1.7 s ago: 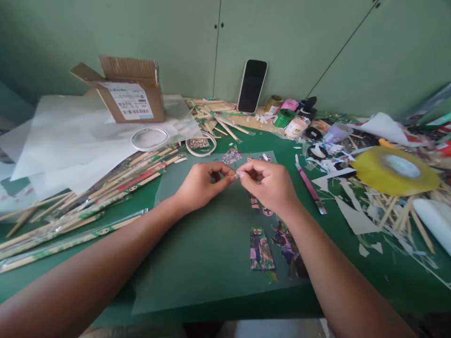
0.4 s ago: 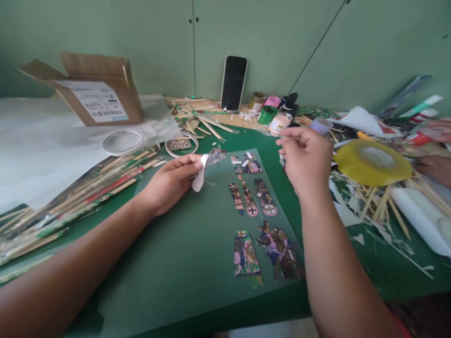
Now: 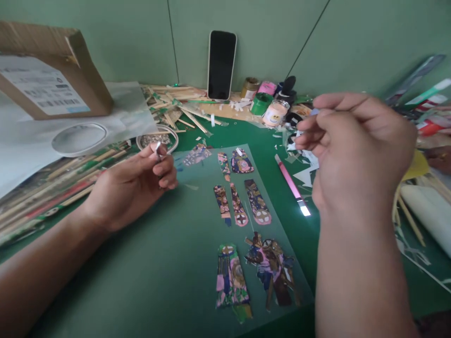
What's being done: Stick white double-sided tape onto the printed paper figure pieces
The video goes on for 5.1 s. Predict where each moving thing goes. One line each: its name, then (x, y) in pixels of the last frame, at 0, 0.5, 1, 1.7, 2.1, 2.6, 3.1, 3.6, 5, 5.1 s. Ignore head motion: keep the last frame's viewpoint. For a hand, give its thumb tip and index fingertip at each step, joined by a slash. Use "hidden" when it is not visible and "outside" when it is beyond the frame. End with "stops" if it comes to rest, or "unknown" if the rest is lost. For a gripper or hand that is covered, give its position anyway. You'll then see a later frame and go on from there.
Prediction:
narrow printed paper figure piece: (157, 153) (179, 185) (219, 164) (217, 156) (225, 169) hidden hidden hidden hidden hidden
translucent plastic sheet: (180, 239) (180, 239) (180, 239) (180, 239) (179, 276) (170, 280) stops
left hand: (163, 152)/(161, 157) (186, 195)/(194, 202) (196, 202)/(202, 187) (196, 194)/(203, 171) (185, 196)/(198, 180) (188, 190)/(203, 185) (198, 204)/(213, 198) (195, 212)/(213, 202) (201, 215)/(219, 201) (203, 220)/(221, 210)
right hand: (315, 119)/(310, 109) (192, 174)/(187, 167) (226, 143)/(232, 147) (217, 139)/(217, 141) (218, 159)/(220, 157) (208, 172)/(208, 161) (212, 174)/(205, 164) (225, 182)/(200, 176) (219, 171)/(208, 163) (221, 170)/(210, 163)

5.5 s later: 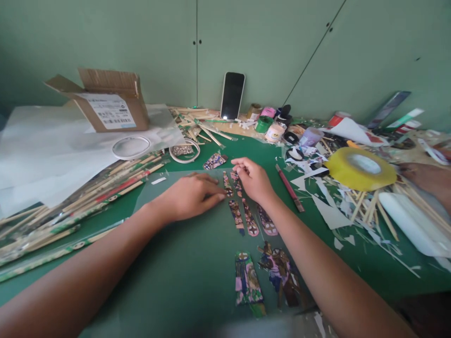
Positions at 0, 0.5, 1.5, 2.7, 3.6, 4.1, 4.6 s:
wide printed paper figure piece with white back: (214, 161) (209, 181) (195, 227) stops
thin white double-sided tape roll: (184, 150) (184, 150) (184, 150) (189, 154) (186, 154) (190, 154) (174, 165)
left hand: (221, 195)/(228, 195) (227, 160)/(218, 146) (199, 250)/(200, 244) (200, 167)/(205, 162) (198, 169)/(200, 166) (202, 166)/(202, 174) (178, 171)/(183, 169)
right hand: (240, 169)/(230, 164) (248, 167)/(236, 161) (236, 181)/(228, 177) (206, 164)/(205, 159) (204, 168)/(202, 169) (206, 161)/(206, 170) (210, 164)/(208, 163)

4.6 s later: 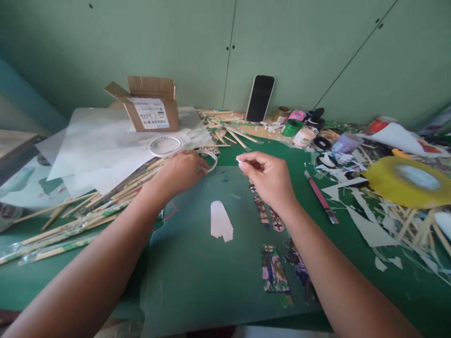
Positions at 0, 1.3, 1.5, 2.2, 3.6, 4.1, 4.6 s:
thin white double-sided tape roll: (203, 161) (201, 165) (201, 165) (201, 165) (220, 158) (216, 163) (213, 158)
left hand: (206, 167)/(210, 166) (215, 235)/(224, 223) (215, 241)/(224, 224) (214, 240)/(222, 226) (229, 169)/(231, 164) (224, 173)/(218, 179) (223, 166)/(216, 179)
right hand: (241, 163)/(239, 161) (224, 197)/(226, 206) (223, 199)/(222, 206) (219, 200)/(227, 201) (241, 164)/(238, 164) (233, 170)/(233, 171) (255, 149)/(252, 156)

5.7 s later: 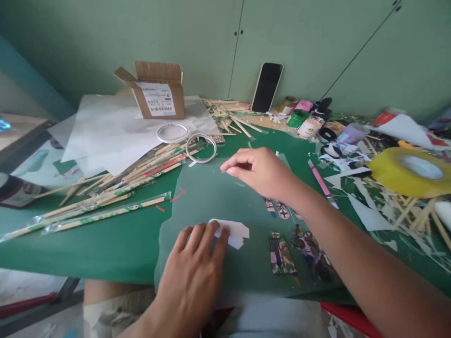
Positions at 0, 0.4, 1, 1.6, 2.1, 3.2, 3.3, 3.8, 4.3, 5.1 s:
wide printed paper figure piece with white back: (231, 233) (231, 235) (223, 237) (233, 236) (227, 238) (226, 242) stops
thin white double-sided tape roll: (201, 147) (201, 147) (201, 147) (201, 147) (201, 147) (203, 187) (203, 189) (202, 187) (206, 189) (196, 187)
left hand: (207, 251)/(228, 229) (214, 265)/(228, 243) (215, 265)/(229, 242) (217, 265)/(230, 243) (196, 178)/(203, 167) (217, 209)/(215, 206) (218, 210)/(214, 208) (217, 209)/(214, 209) (220, 212)/(217, 213) (221, 258)/(219, 264)
right hand: (230, 169)/(222, 171) (236, 221)/(236, 215) (235, 224)/(230, 219) (242, 221)/(245, 219) (237, 216)/(238, 217) (226, 211)/(223, 209) (227, 209)/(225, 212) (230, 208)/(226, 202) (236, 209)/(231, 207) (233, 265)/(240, 239)

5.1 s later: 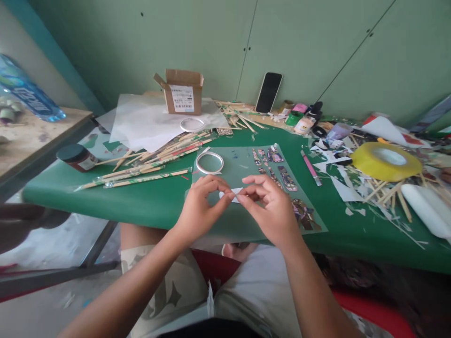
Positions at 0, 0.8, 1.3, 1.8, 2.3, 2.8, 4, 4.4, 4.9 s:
thin white double-sided tape roll: (209, 162) (209, 162) (209, 162) (209, 162) (209, 162) (209, 162) (232, 163) stops
left hand: (232, 193)/(231, 198) (228, 186)/(227, 189) (220, 207)/(229, 202) (221, 207)/(230, 202) (221, 208)/(234, 200) (221, 206)/(232, 201) (241, 173)/(239, 174) (241, 172)/(238, 173) (239, 174)/(241, 170)
right hand: (240, 194)/(245, 183) (246, 184)/(244, 189) (240, 197)/(240, 204) (240, 197)/(241, 203) (240, 199)/(241, 203) (243, 197)/(245, 189) (249, 172)/(249, 165) (245, 171)/(244, 173) (246, 172)/(243, 177)

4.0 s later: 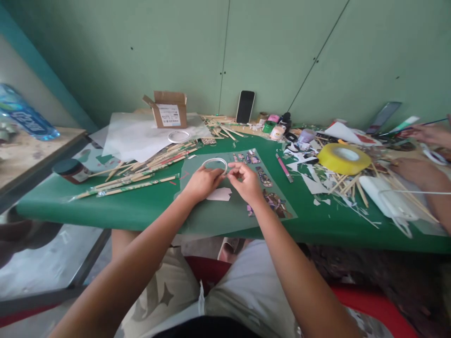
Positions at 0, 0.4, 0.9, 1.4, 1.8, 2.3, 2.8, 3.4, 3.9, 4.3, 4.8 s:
thin white double-sided tape roll: (214, 168) (213, 167) (213, 166) (208, 157) (220, 174) (213, 174) stops
short strip of white tape: hidden hidden hidden (246, 165) (231, 170) (239, 181) (237, 191) (234, 195) (234, 197) (233, 197) hidden
left hand: (222, 176)/(222, 177) (222, 176)/(221, 177) (221, 177)/(223, 174) (215, 169)/(218, 167) (221, 172)/(222, 172) (222, 200)/(227, 198) (221, 209)/(228, 200) stops
right hand: (228, 174)/(228, 168) (225, 174)/(224, 176) (227, 175)/(225, 179) (242, 165)/(237, 167) (235, 174)/(228, 170) (234, 185)/(238, 181) (238, 189)/(239, 187) (237, 194)/(235, 196) (238, 195)/(237, 196) (236, 196)/(235, 200) (233, 196)/(233, 200)

